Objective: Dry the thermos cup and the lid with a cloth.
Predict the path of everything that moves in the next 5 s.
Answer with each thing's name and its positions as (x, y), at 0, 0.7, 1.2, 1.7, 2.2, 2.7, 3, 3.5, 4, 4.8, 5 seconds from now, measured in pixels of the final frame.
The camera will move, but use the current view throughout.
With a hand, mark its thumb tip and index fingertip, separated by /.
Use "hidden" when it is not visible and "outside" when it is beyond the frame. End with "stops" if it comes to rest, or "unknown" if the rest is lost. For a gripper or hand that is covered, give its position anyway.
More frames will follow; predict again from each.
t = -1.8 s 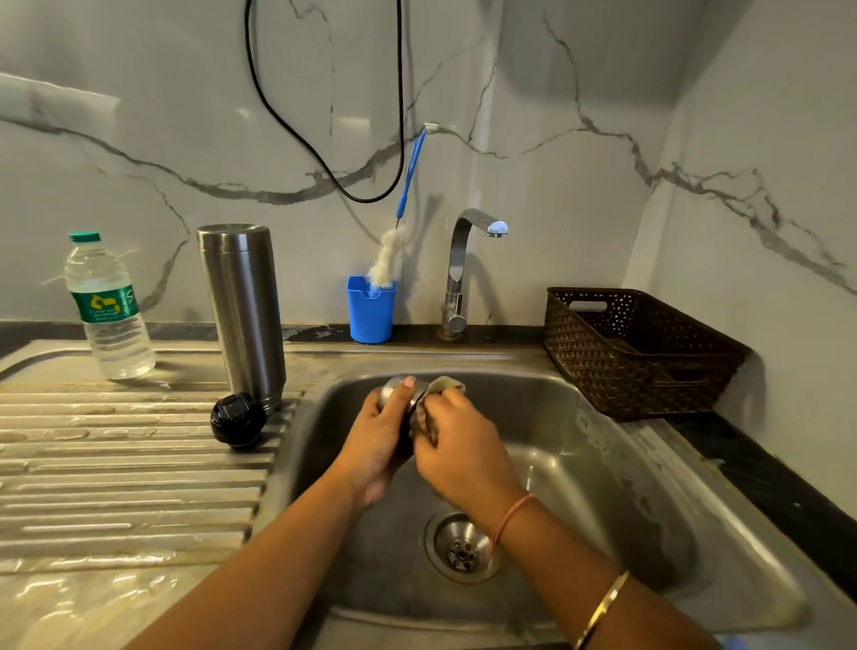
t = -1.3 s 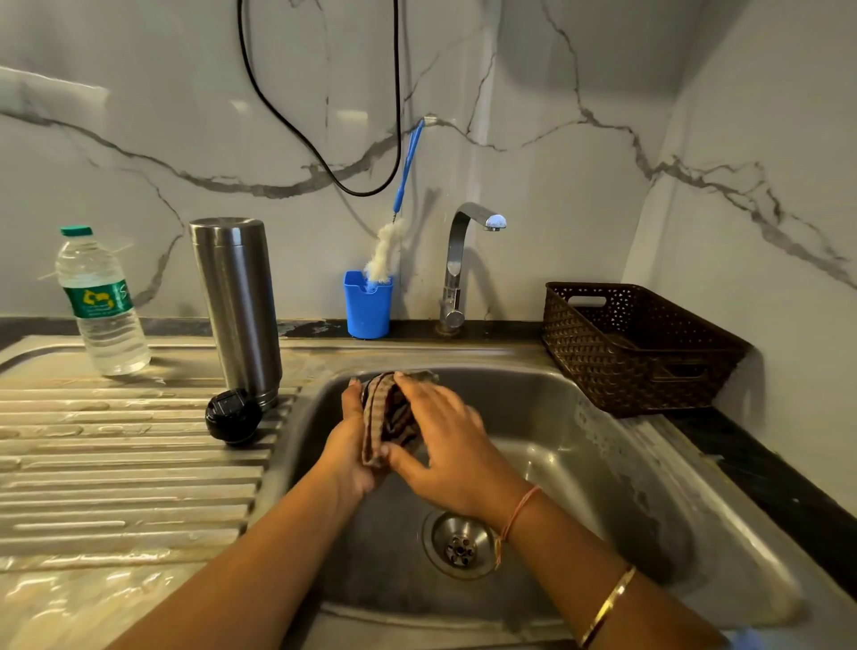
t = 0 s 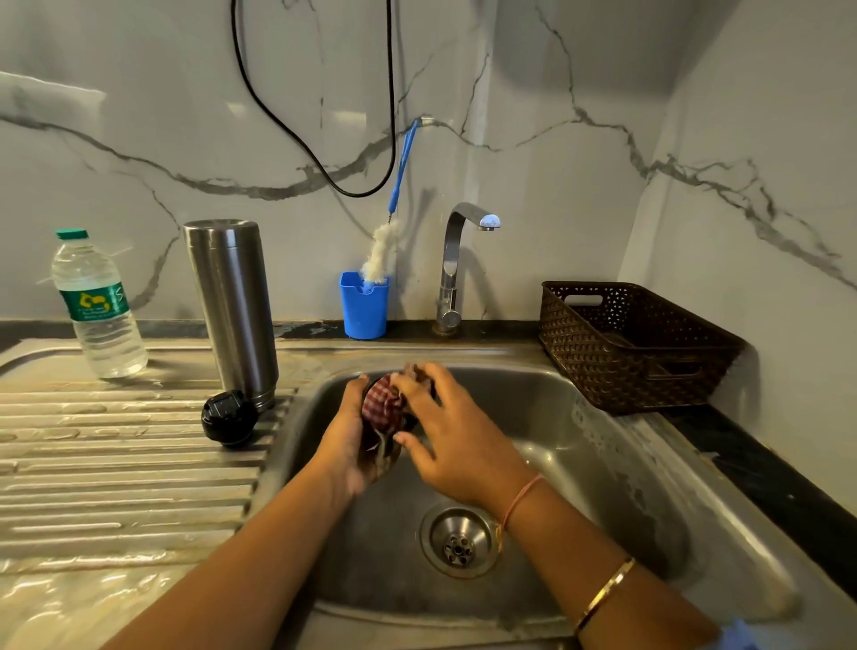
steel thermos cup: (371, 418) (383, 412) (382, 412) (382, 396) (408, 395) (419, 390) (413, 405) (420, 395) (388, 414) (405, 412) (445, 400)
red checkered cloth: (387, 407) (405, 407) (398, 407) (411, 400) (436, 417) (448, 422) (419, 421) (458, 416) (462, 398) (426, 392) (485, 420)
left hand: (375, 373)/(411, 399) (380, 366)/(394, 390) (389, 375)/(411, 400) (393, 367)/(401, 376) (417, 373)/(408, 372) (436, 381)/(414, 372) (406, 378)/(424, 400) (435, 380)/(416, 360) (390, 388)/(385, 389) (415, 396)/(431, 395) (427, 394)/(447, 404)
right hand: (394, 430)/(394, 372) (409, 406)/(418, 385) (401, 427)/(396, 395) (410, 410)/(407, 404) (439, 397)/(418, 409) (442, 408)/(421, 413) (430, 392)/(423, 399) (454, 409)/(440, 412) (480, 376)/(471, 369) (402, 450)/(396, 353) (437, 387)/(456, 379)

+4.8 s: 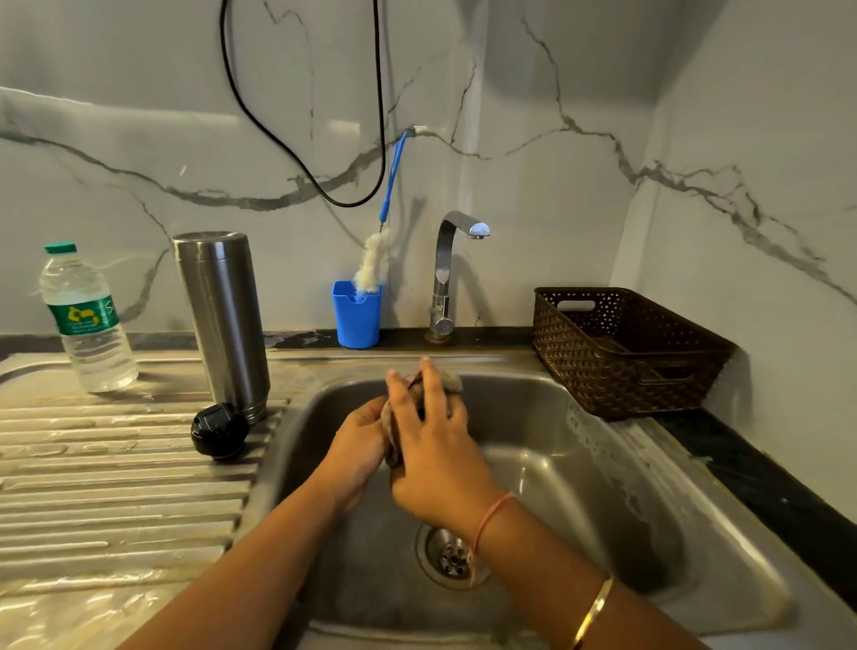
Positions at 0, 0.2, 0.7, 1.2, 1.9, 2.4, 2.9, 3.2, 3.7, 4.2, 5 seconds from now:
steel thermos cup: (396, 422) (437, 409) (415, 411) (469, 371) (441, 414) (389, 413) (384, 425) (374, 425) (362, 423) (396, 418) (387, 426)
red checkered cloth: (418, 402) (477, 429) (439, 391) (478, 430) (462, 453) (447, 431) (411, 405) (396, 419) (395, 414) (427, 442) (407, 406)
left hand: (407, 406)/(423, 404) (419, 404)/(439, 413) (423, 413)/(434, 419) (463, 405)/(475, 387) (447, 400)/(423, 360) (366, 389)/(392, 407) (391, 386)/(425, 425) (380, 388)/(419, 426) (367, 386)/(397, 433) (402, 382)/(408, 401) (383, 377)/(404, 400)
right hand: (394, 461)/(387, 363) (428, 397)/(449, 388) (398, 435)/(404, 360) (478, 363)/(434, 376) (467, 385)/(448, 396) (457, 383)/(439, 392) (398, 410)/(409, 359) (388, 447)/(395, 367) (395, 436)/(395, 374) (408, 426)/(407, 432) (407, 420)/(416, 427)

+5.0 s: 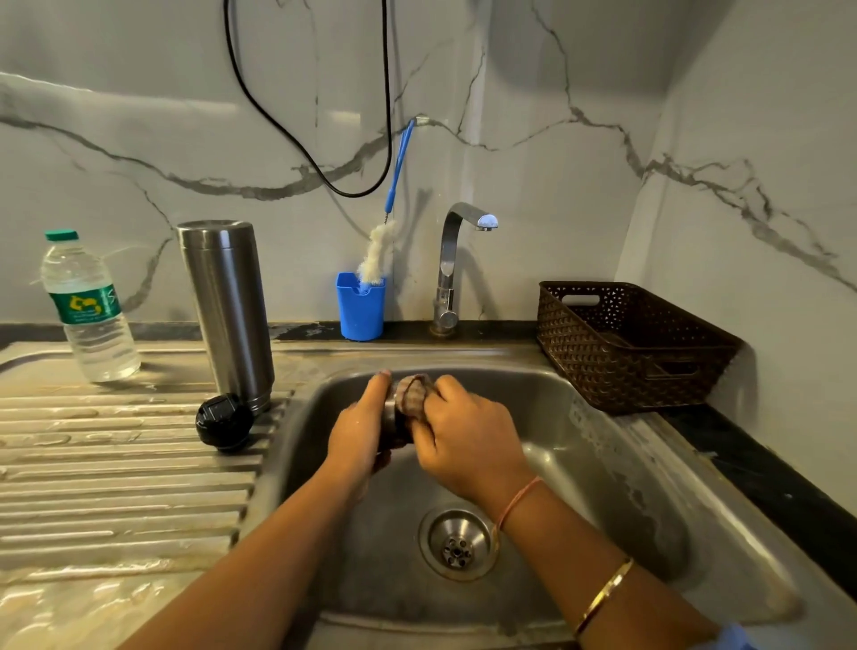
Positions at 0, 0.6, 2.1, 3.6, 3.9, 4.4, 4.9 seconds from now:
steel thermos cup: (394, 418) (403, 419) (149, 500) (172, 496) stops
red checkered cloth: (414, 398) (424, 403) (463, 409) (424, 417) (430, 412) (471, 431) (461, 431)
left hand: (389, 369)/(410, 393) (407, 380)/(431, 413) (185, 514)/(175, 441) (405, 389)/(406, 392) (414, 382)/(423, 384) (495, 399)/(464, 388) (426, 374)/(431, 348)
right hand: (414, 412)/(422, 419) (425, 413)/(434, 420) (477, 389)/(476, 410) (425, 413)/(433, 371) (433, 422)/(422, 371) (478, 376)/(461, 383) (465, 387)/(453, 393)

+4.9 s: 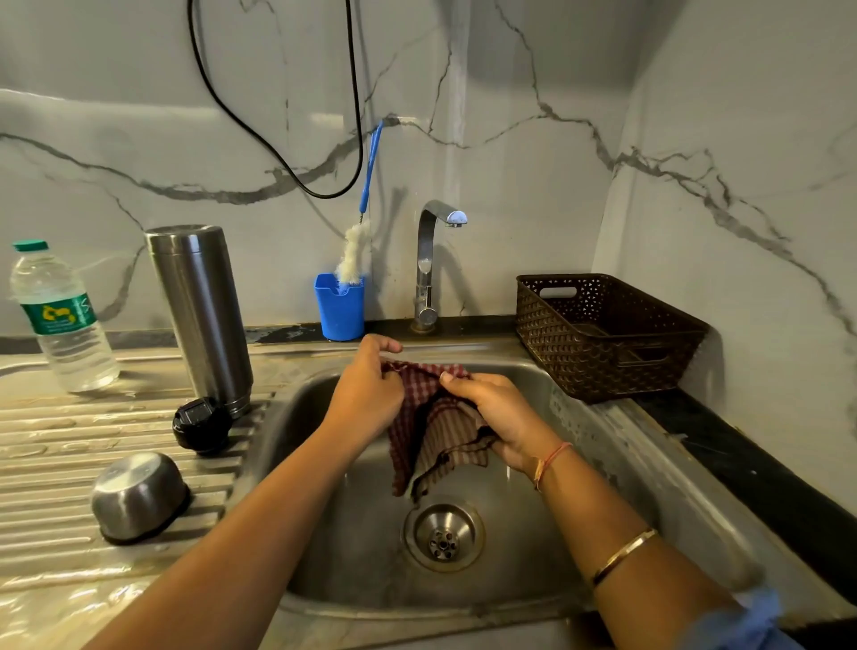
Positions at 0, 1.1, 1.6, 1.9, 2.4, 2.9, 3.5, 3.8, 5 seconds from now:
red checkered cloth: (437, 423) (433, 453) (439, 437) (426, 440) (440, 390) (434, 419) (446, 425) (467, 426) hidden
left hand: (400, 369)/(404, 344) (403, 395)/(431, 387) (411, 409)/(434, 383) (412, 373)/(424, 384) (415, 339)/(422, 328) (389, 401)/(378, 384) (438, 417)/(399, 365) (426, 402)/(399, 374) (394, 418)/(398, 405)
right hand: (439, 380)/(428, 387) (468, 409)/(477, 416) (446, 379)/(446, 386) (419, 390)/(409, 402) (459, 376)/(446, 401) (485, 406)/(479, 400) (425, 385)/(431, 374) (463, 405)/(460, 388) (554, 301)/(581, 327)

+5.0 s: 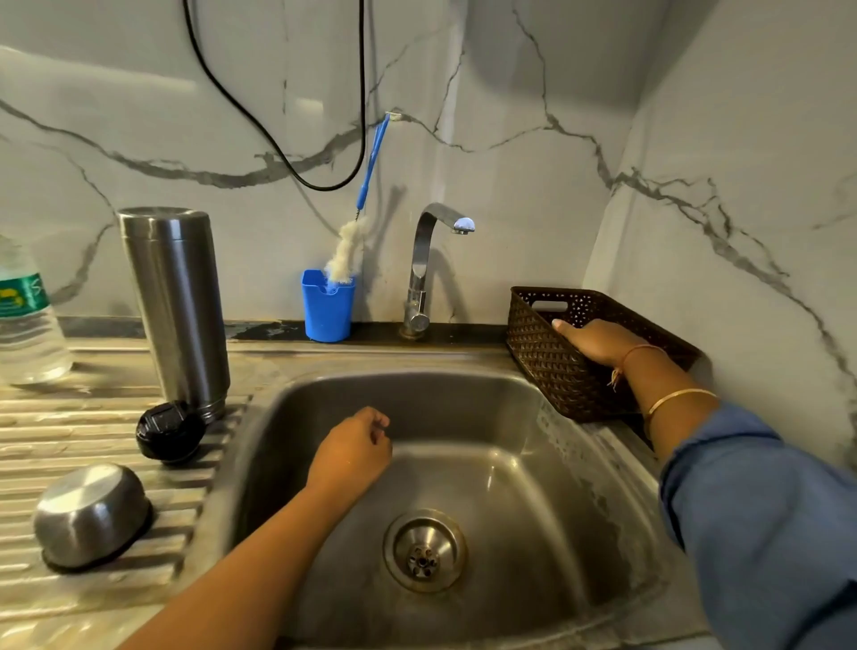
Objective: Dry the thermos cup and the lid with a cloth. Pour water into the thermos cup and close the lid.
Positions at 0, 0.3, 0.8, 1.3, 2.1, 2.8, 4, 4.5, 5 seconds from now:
steel thermos flask: (177, 312) (177, 312) (177, 312) (177, 312) (193, 316) (397, 414) (234, 313) (232, 315) (211, 318)
plastic water bottle with green label: (23, 307) (23, 307) (23, 307) (23, 307) (23, 307) (23, 307) (23, 307) (23, 307) (0, 302)
left hand: (383, 431)/(387, 416) (370, 435)/(379, 408) (385, 426)/(402, 419) (330, 455)/(347, 418) (239, 326)/(175, 298) (372, 422)/(417, 363) outside (45, 333)/outside (46, 313)/outside
right hand: (552, 317)/(574, 344) (577, 305)/(585, 334) (466, 335)/(466, 350) (371, 448)/(377, 413) (393, 418)/(387, 409) (423, 363)/(381, 394) (192, 346)/(253, 312) (195, 354)/(250, 311) (174, 361)/(234, 304)

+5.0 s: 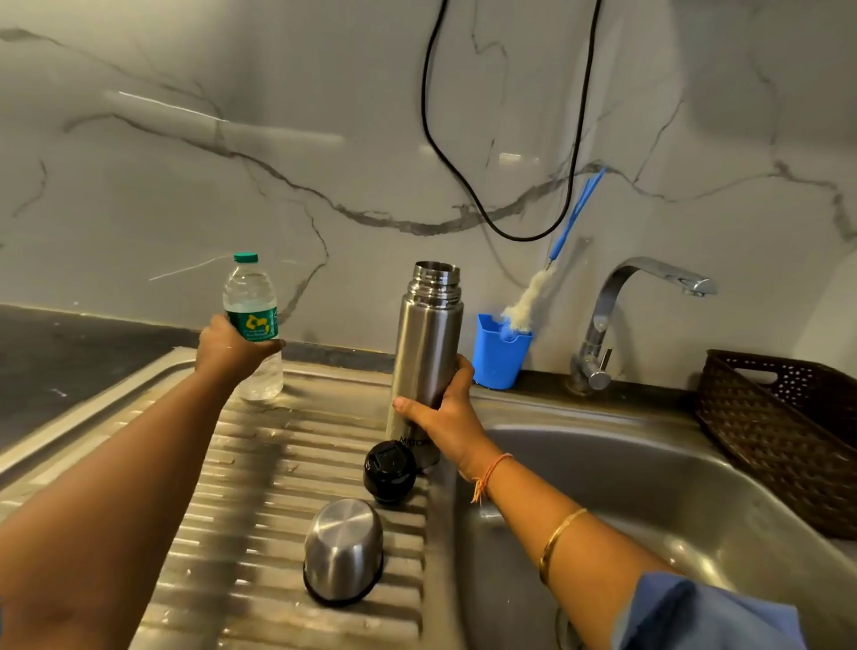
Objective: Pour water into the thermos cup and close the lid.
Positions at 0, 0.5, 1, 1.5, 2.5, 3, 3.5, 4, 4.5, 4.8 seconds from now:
plastic water bottle with green label: (253, 328) (237, 337) (116, 437) (503, 608) (665, 545) (665, 539) (659, 547) (657, 557) (658, 553) (665, 545)
green bottle cap: (246, 257) (221, 267) (70, 311) (495, 435) (686, 403) (689, 417) (596, 451) (418, 554) outside outside
left hand: (283, 341)/(245, 325) (261, 334)/(212, 325) (159, 416)/(76, 396) outside/(474, 503) (666, 395)/(677, 396) (668, 411)/(701, 389) (598, 466)/(592, 420) outside outside/(277, 533) (181, 634)/(267, 520)
right hand: (393, 400)/(441, 349) (396, 393)/(463, 351) (434, 416)/(495, 371) (506, 624)/(503, 445) (635, 553)/(615, 485) (616, 549)/(634, 484) (616, 552)/(634, 502) (612, 555)/(632, 507) (612, 548)/(637, 506) (623, 540)/(647, 502)

